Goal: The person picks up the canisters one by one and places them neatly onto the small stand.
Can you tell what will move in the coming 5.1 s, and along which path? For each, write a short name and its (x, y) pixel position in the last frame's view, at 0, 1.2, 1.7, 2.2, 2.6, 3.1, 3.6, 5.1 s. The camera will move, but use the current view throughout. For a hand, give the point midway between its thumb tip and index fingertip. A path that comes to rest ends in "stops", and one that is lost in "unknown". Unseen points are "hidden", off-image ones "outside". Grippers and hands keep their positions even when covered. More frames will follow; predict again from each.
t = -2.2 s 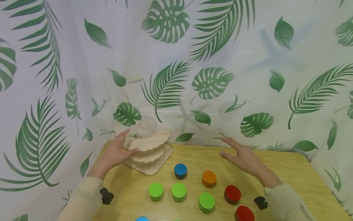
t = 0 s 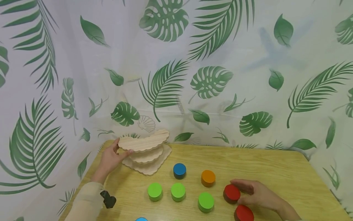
red round canister: (232, 194) (232, 192) (223, 174) (203, 161) (189, 155) (168, 150) (153, 142) (133, 137)
right hand: (235, 183) (233, 182) (225, 166) (208, 155) (194, 150) (175, 146) (160, 140) (141, 134)

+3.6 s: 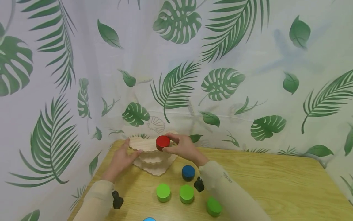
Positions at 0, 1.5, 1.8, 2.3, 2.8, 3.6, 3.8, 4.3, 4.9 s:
red round canister: (163, 143) (143, 137) (140, 137) (138, 138) stops
right hand: (169, 141) (150, 135) (148, 135) (146, 135) (145, 135) (160, 133) (166, 137) (188, 142) (213, 152)

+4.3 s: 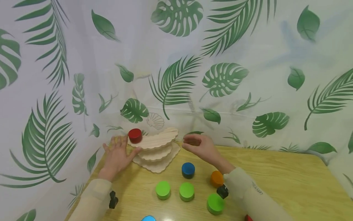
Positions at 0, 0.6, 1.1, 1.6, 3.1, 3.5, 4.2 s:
orange round canister: (217, 179) (217, 179) (217, 179) (217, 179) (218, 176) (214, 170) (206, 161)
right hand: (188, 140) (213, 150) (226, 160) (226, 166) (220, 169) (216, 164) (209, 156)

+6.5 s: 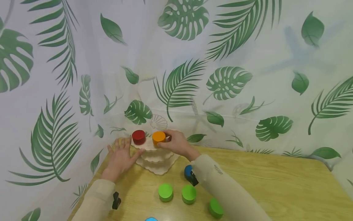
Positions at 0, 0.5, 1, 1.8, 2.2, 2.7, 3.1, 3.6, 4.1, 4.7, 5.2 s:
right hand: (165, 137) (163, 136) (160, 137) (160, 138) (167, 135) (189, 142) (214, 153) (238, 172) (252, 192) (259, 208) (260, 209)

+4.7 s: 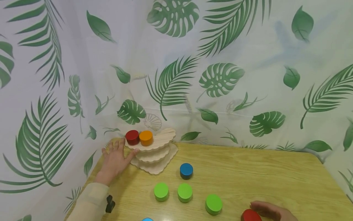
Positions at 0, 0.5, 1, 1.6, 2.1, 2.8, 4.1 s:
red round canister: (251, 216) (251, 216) (251, 216) (250, 213) (241, 200) (217, 175) (177, 143)
right hand: (254, 203) (255, 205) (254, 207) (251, 203) (241, 190) (219, 168) (183, 140)

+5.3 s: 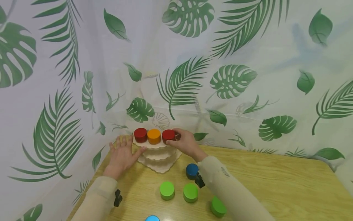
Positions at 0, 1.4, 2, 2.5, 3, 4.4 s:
right hand: (174, 135) (176, 131) (189, 140) (210, 162) (224, 180) (222, 197)

